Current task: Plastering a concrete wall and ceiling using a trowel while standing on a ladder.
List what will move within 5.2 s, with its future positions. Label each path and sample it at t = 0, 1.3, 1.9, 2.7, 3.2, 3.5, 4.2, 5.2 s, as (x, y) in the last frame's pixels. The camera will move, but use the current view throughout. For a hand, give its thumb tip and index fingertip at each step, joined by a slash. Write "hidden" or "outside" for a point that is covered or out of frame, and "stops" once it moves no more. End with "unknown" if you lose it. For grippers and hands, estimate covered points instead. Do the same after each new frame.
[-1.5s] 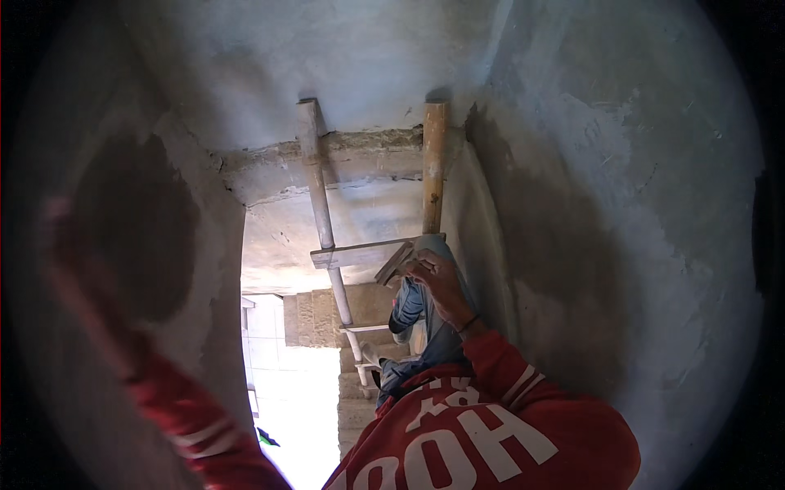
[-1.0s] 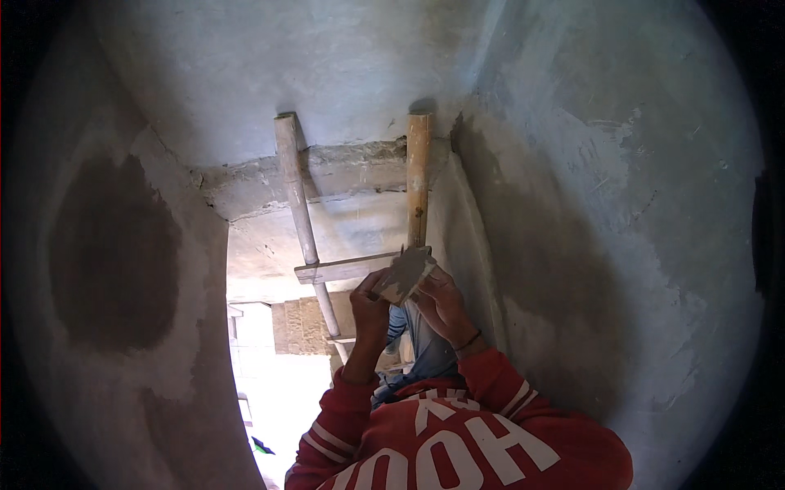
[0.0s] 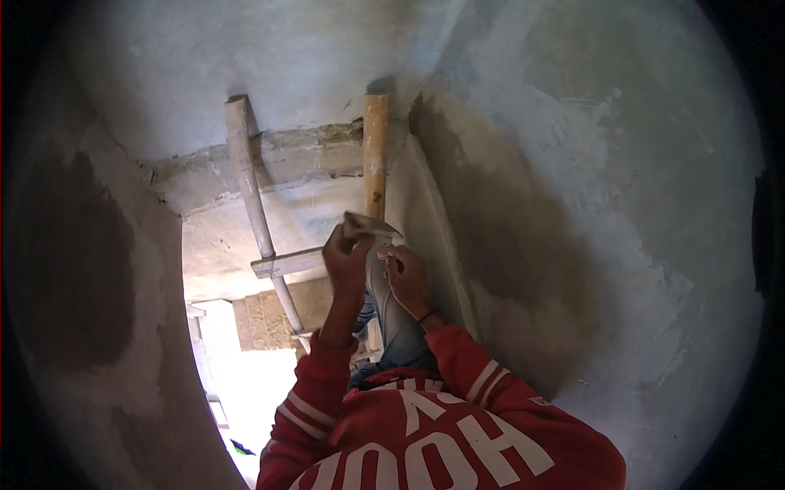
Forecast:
small wooden plastering float: (370, 228) (453, 190) (462, 222) (428, 147) (434, 165) (435, 172) (424, 140) (431, 150)
left hand: (368, 236)/(364, 223) (448, 188)/(438, 189) (457, 213)/(449, 215) (424, 143)/(417, 152) (427, 160)/(418, 167) (429, 169)/(421, 174) (420, 136)/(409, 146) (423, 147)/(418, 153)
right hand: (385, 255)/(382, 248) (366, 268)/(363, 264) (362, 274)/(358, 269) (353, 283)/(350, 275) (351, 280)/(349, 270) (349, 279)/(349, 269) (348, 288)/(347, 276) (353, 283)/(347, 275)

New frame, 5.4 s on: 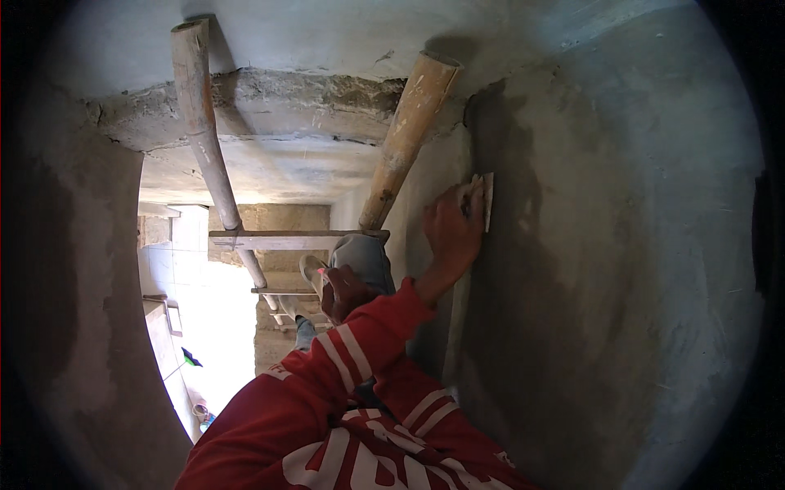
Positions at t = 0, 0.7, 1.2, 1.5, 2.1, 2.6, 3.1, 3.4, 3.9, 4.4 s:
small wooden plastering float: (483, 202) (484, 151) (482, 150) (492, 223) (488, 177) (486, 169) (483, 218) (480, 238) (482, 237) (469, 243)
left hand: (481, 192)/(471, 192) (475, 141)/(464, 143) (476, 139)/(466, 140) (489, 212)/(476, 208) (484, 164)/(465, 163) (480, 158)/(464, 155) (478, 208)/(468, 207) (473, 230)/(463, 228) (477, 229)/(466, 228) (467, 232)/(455, 228)
right hand: (330, 286)/(326, 274) (324, 286)/(322, 279) (323, 286)/(321, 279) (335, 282)/(334, 275) (331, 284)/(330, 278) (329, 286)/(325, 277) (327, 283)/(324, 275) (328, 280)/(329, 274) (359, 257)/(363, 243) (347, 252)/(354, 244)

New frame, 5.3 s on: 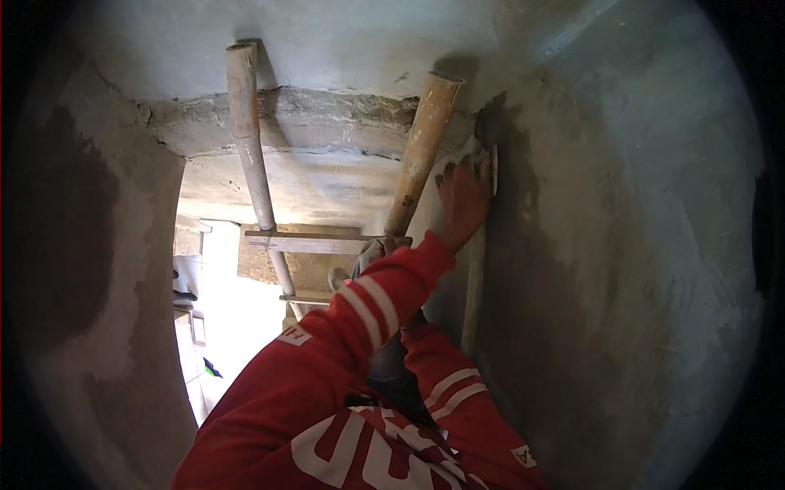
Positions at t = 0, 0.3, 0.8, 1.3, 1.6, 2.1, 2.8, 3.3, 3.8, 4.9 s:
small wooden plastering float: (492, 170) (500, 187) (497, 176) (493, 171) (498, 260) (505, 281) (511, 218) (507, 205) (495, 180) (498, 271)
left hand: (483, 165)/(473, 168) (495, 175)/(482, 170) (490, 165)/(476, 159) (488, 159)/(472, 155) (493, 245)/(479, 239) (506, 267)/(493, 253) (506, 219)/(497, 214) (504, 205)/(493, 197) (496, 181)/(484, 173) (494, 261)/(487, 252)
right hand: (371, 262)/(377, 252) (380, 253)/(387, 245) (376, 255)/(383, 250) (379, 255)/(387, 252) (382, 254)/(392, 250) (378, 257)/(388, 247) (377, 253)/(386, 250) (379, 252)/(386, 249) (376, 254)/(383, 248) (384, 253)/(390, 250)

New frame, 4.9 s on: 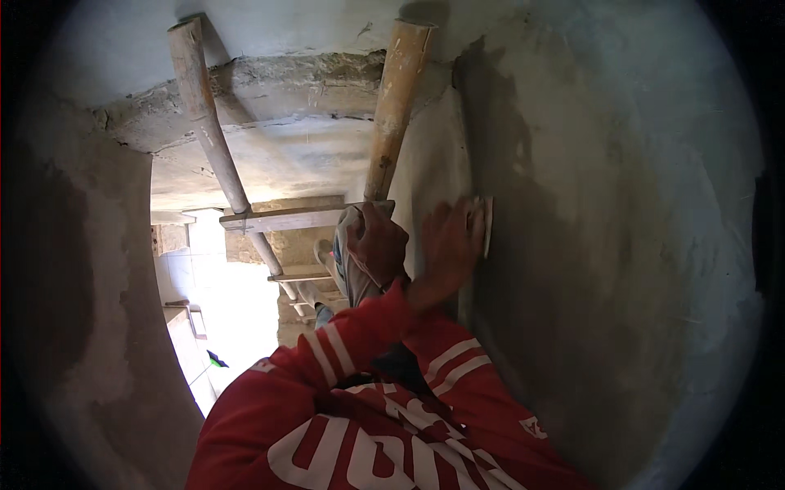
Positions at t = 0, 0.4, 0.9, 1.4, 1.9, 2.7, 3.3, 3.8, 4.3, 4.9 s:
small wooden plastering float: (483, 225) (476, 170) (477, 162) (494, 202) (504, 251) (499, 246) (486, 303) (499, 274) (508, 277) (507, 238)
left hand: (478, 216)/(469, 206) (471, 163)/(456, 155) (471, 152)/(457, 151) (490, 190)/(478, 177) (499, 227)/(492, 218) (493, 233)/(485, 221) (485, 292)/(476, 286) (498, 263)/(487, 257) (505, 263)/(496, 255) (503, 225)/(493, 215)
right hand: (358, 221)/(364, 217) (352, 222)/(366, 203) (344, 222)/(351, 202) (352, 221)/(363, 215) (348, 223)/(359, 217) (347, 221)/(355, 214) (359, 229)/(369, 222) (352, 244)/(360, 233) (346, 244)/(356, 237) (345, 235)/(356, 229)

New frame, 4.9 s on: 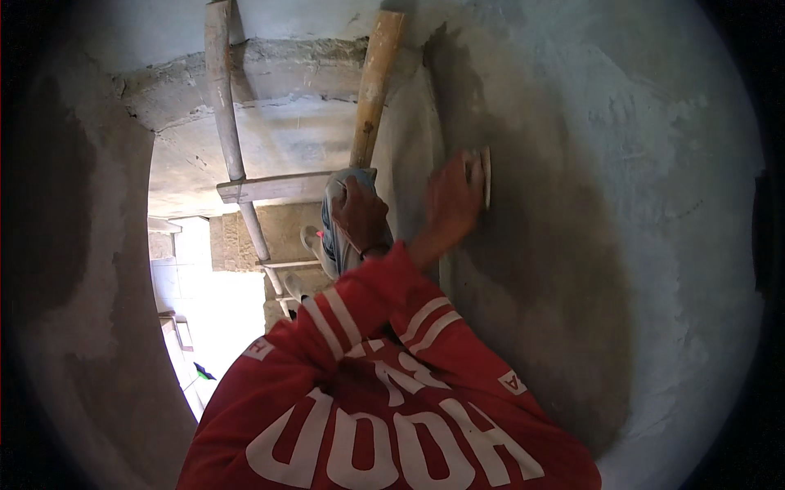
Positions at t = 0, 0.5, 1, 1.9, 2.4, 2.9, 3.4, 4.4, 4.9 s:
small wooden plastering float: (482, 178) (487, 176) (477, 189) (486, 173) (490, 155) (513, 198) (490, 171) (479, 166) (499, 209)
left hand: (478, 165)/(469, 160) (483, 164)/(477, 160) (473, 164)/(465, 157) (474, 157)/(466, 146) (490, 150)/(479, 141) (511, 177)/(501, 171) (486, 164)/(480, 154) (471, 157)/(463, 152) (495, 189)/(487, 184)

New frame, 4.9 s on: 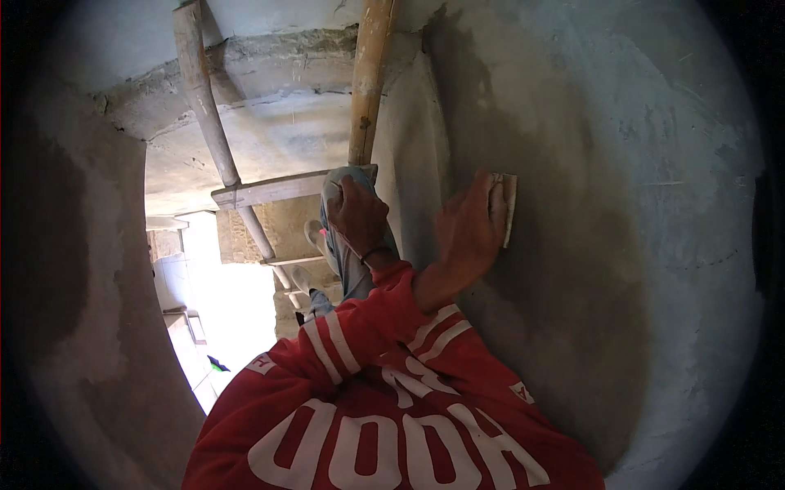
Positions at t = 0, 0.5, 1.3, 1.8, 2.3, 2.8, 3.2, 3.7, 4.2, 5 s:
small wooden plastering float: (504, 209) (481, 166) (484, 166) (498, 205) (489, 203) (504, 224) (502, 224) (490, 194) (496, 215) (480, 220)
left hand: (499, 188)/(489, 181) (476, 154)/(467, 149) (476, 153)/(467, 146) (491, 192)/(485, 186) (496, 200)/(487, 189) (501, 208)/(491, 198) (504, 217)/(498, 206) (491, 178)/(473, 177) (497, 207)/(492, 198) (479, 202)/(474, 190)

